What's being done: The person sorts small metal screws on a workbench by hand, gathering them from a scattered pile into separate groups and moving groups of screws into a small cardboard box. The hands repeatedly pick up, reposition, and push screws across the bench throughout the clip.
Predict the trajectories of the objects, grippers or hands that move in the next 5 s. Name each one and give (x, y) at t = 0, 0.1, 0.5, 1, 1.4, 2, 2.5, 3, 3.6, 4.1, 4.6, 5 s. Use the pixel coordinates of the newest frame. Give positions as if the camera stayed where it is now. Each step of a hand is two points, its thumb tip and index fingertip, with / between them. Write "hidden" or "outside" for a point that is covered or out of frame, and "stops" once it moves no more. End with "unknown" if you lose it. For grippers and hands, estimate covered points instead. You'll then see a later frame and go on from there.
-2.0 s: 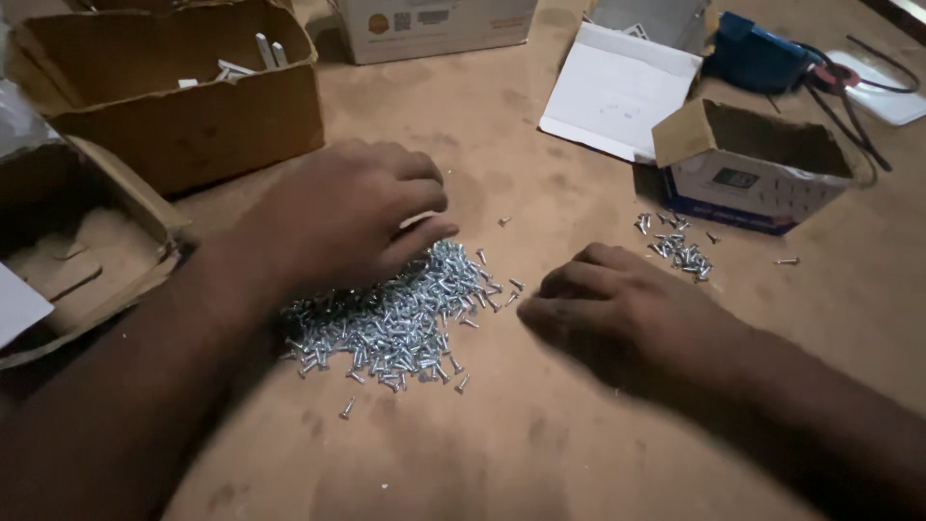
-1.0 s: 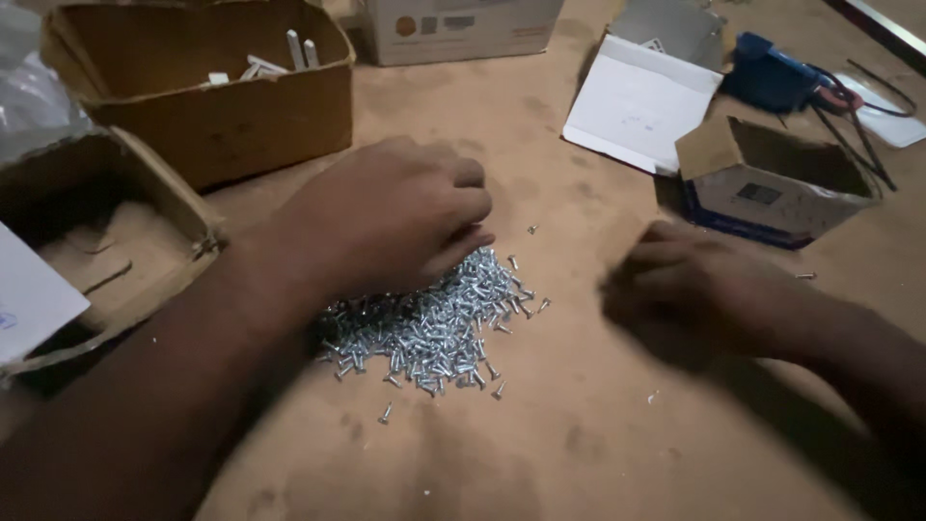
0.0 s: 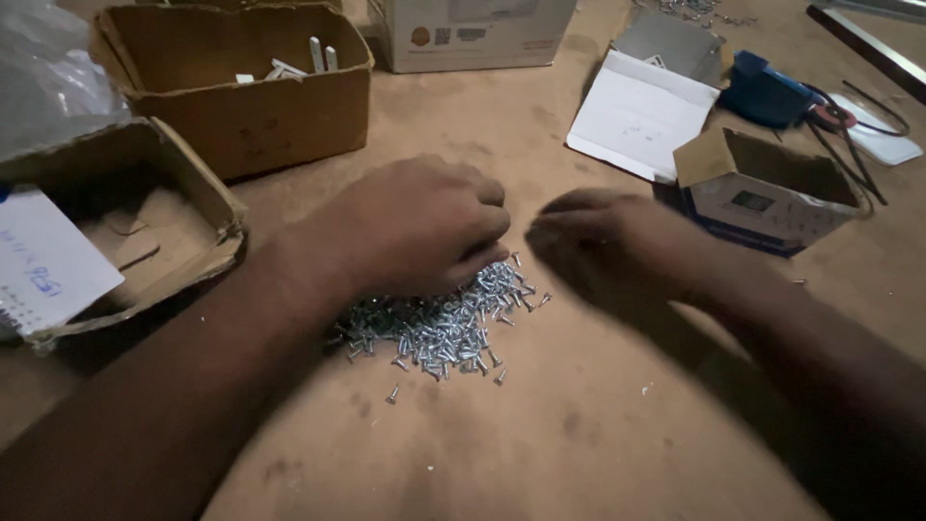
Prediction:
large pile of silver screws: (430, 301) (430, 301) (430, 301) (430, 301) (430, 301) (437, 281) (463, 314) (448, 312) (448, 312) (446, 299) (448, 271) (462, 275)
small silver screw: (544, 300) (544, 300) (544, 300) (559, 313) hidden hidden hidden hidden hidden hidden hidden hidden
left hand: (500, 262)/(475, 243) (501, 253)/(479, 233) (502, 264)/(483, 245) (505, 261)/(475, 246) (491, 266)/(482, 248) (543, 344)/(559, 312) (506, 288)/(522, 281) (513, 277)/(527, 271) (492, 256)/(500, 252) (482, 268)/(474, 254) (536, 313)/(552, 304) (523, 285)/(535, 274)
right hand: (581, 253)/(546, 229) (578, 268)/(545, 245) (634, 325)/(587, 281) (616, 352)/(589, 335) (632, 322)/(596, 298) (718, 283)/(697, 261) (729, 334)/(720, 320) (731, 324)/(703, 286) (649, 413)/(601, 375) (723, 277)/(701, 247) (681, 342)/(652, 309) (694, 315)/(654, 297)

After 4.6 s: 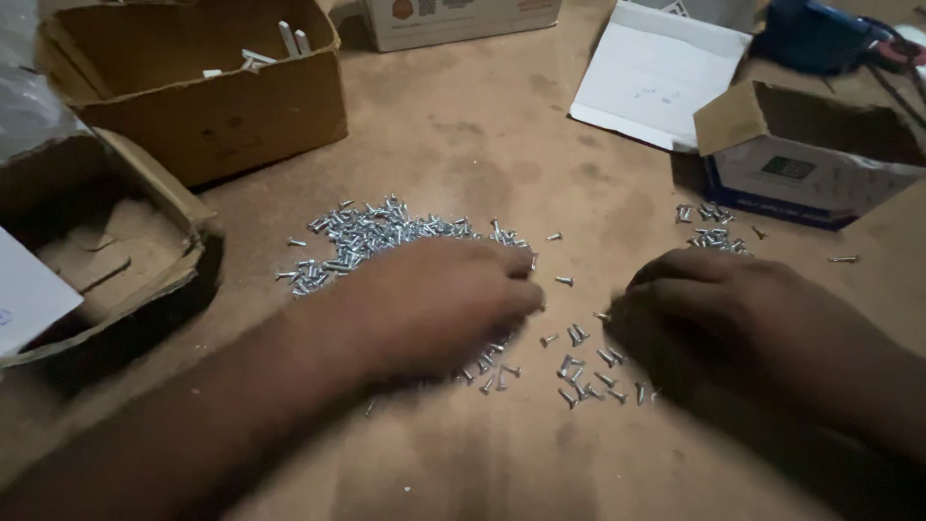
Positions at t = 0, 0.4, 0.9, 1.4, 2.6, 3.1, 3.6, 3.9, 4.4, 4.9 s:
large pile of silver screws: (405, 282) (418, 287) (428, 296) (430, 282) stops
left hand: (496, 324)/(514, 313) (482, 295)/(497, 281) (490, 271)/(488, 260) (498, 285)/(493, 262) (496, 275)/(497, 248) (477, 266)/(481, 243) (485, 265)/(486, 245) (484, 268)/(486, 244) (482, 266)/(483, 244) (480, 260)/(484, 245)
right hand: (659, 346)/(631, 309) (674, 316)/(633, 296) (682, 408)/(641, 384) (654, 329)/(617, 296) (693, 279)/(663, 248) (666, 302)/(637, 273) (644, 307)/(620, 285) (756, 248)/(741, 227) (649, 389)/(623, 371) (667, 381)/(634, 349)

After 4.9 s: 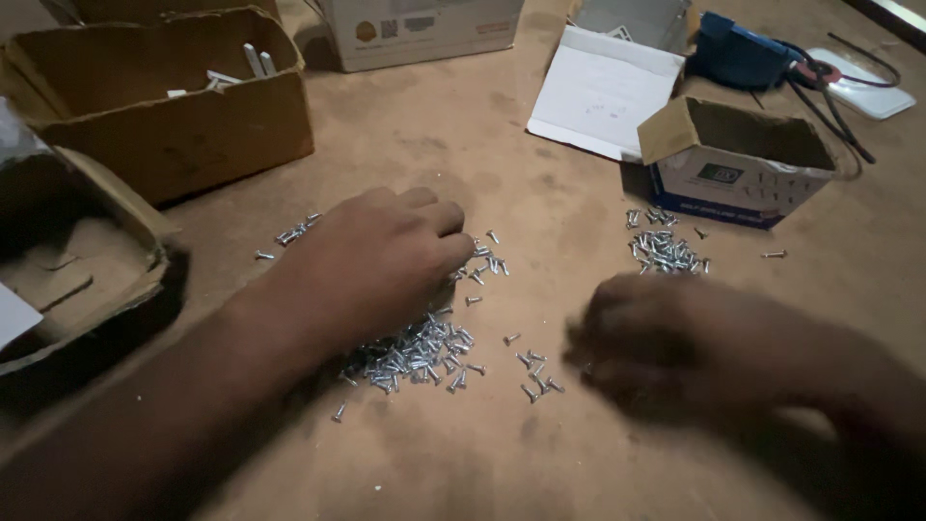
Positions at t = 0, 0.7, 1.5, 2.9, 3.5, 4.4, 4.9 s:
right hand: (614, 385)/(585, 357) (584, 368)/(549, 350) (594, 345)/(557, 325) (623, 326)/(576, 285) (602, 373)/(575, 340) (632, 343)/(592, 294) (587, 390)/(556, 364)

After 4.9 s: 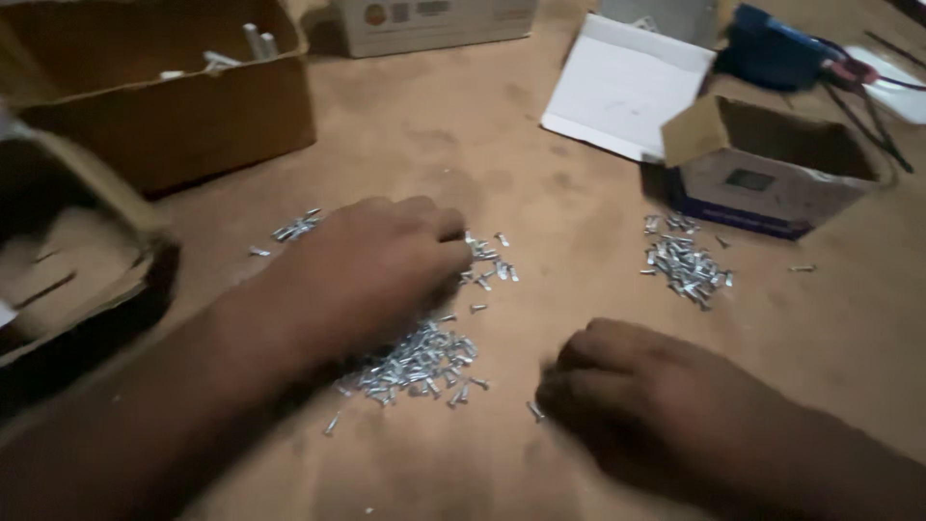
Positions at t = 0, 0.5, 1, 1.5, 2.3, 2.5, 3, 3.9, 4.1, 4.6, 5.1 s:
large pile of silver screws: (388, 314) (388, 314) (391, 314) (394, 302) (366, 287) (366, 291) (389, 307) (387, 315) stops
left hand: (440, 288)/(442, 278) (426, 273)/(449, 259) (441, 250)/(434, 227) (511, 292)/(520, 240) (476, 346)/(483, 343) (478, 351)/(490, 339) (471, 304)/(484, 282) (420, 267)/(434, 256) (432, 265)/(432, 258) (419, 270)/(439, 258) (423, 279)/(449, 265)
right hand: (582, 426)/(550, 396) (583, 484)/(538, 453) (680, 330)/(653, 303) (666, 338)/(623, 290) (676, 285)/(639, 241) (576, 307)/(554, 285) (573, 355)/(554, 332) (653, 292)/(617, 250) (659, 347)/(599, 303) (697, 289)/(677, 261) (672, 310)/(640, 280)

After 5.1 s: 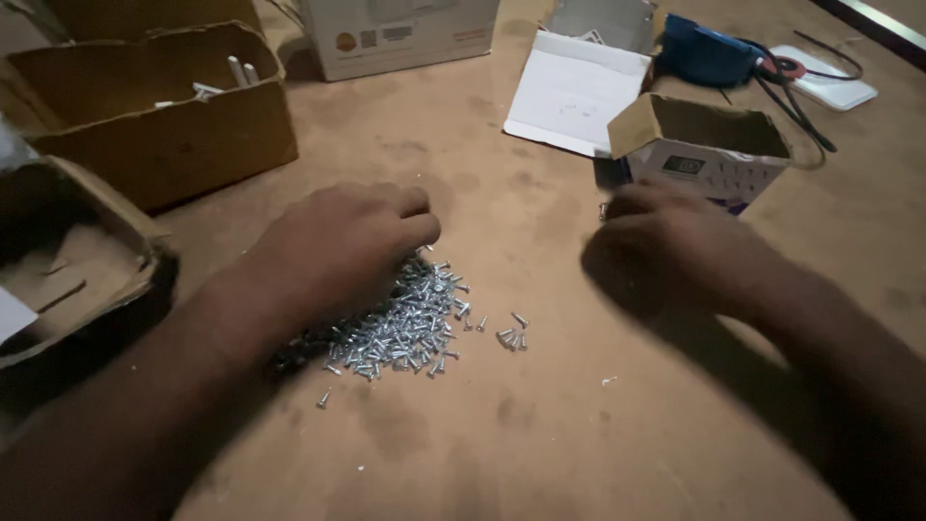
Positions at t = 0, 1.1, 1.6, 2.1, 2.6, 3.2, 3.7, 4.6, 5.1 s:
large pile of silver screws: (369, 297) (369, 297) (369, 297) (369, 297) (369, 297) (345, 285) (370, 296) (354, 283) (354, 283)
left hand: (394, 257)/(416, 245) (403, 268)/(420, 259) (406, 270)/(417, 261) (405, 269)/(415, 260) (407, 264)/(415, 255) (477, 340)/(476, 327) (401, 284)/(420, 272) (456, 321)/(473, 297) (433, 319)/(446, 312)
right hand: (611, 273)/(583, 250) (607, 308)/(579, 288) (589, 323)/(563, 311) (573, 352)/(538, 323) (535, 331)/(517, 311) (590, 317)/(573, 288) (522, 356)/(501, 330) (541, 360)/(510, 335) (637, 290)/(607, 250)

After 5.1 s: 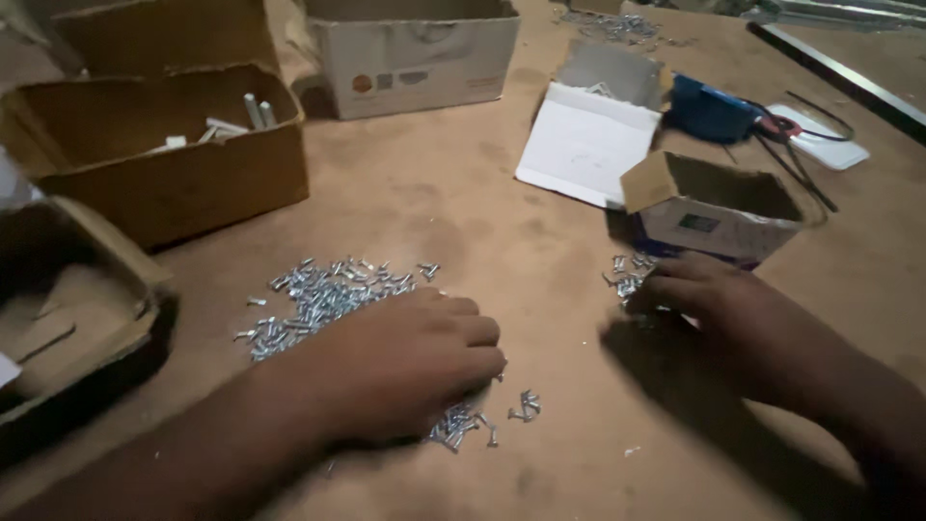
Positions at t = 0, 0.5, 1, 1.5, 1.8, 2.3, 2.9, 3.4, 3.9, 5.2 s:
left hand: (457, 393)/(471, 386) (452, 387)/(470, 379) (448, 390)/(476, 379) (441, 381)/(472, 369) (443, 383)/(464, 370) (445, 384)/(466, 371) (446, 381)/(474, 367) (482, 361)/(485, 346) (490, 378)/(500, 364) (471, 368)/(475, 359)
right hand: (664, 359)/(631, 314) (562, 426)/(545, 398) (618, 393)/(586, 360) (558, 418)/(540, 399) (660, 346)/(627, 325) (639, 369)/(608, 338) (575, 442)/(533, 409) (661, 338)/(642, 309) (593, 418)/(557, 373) (605, 370)/(592, 360)

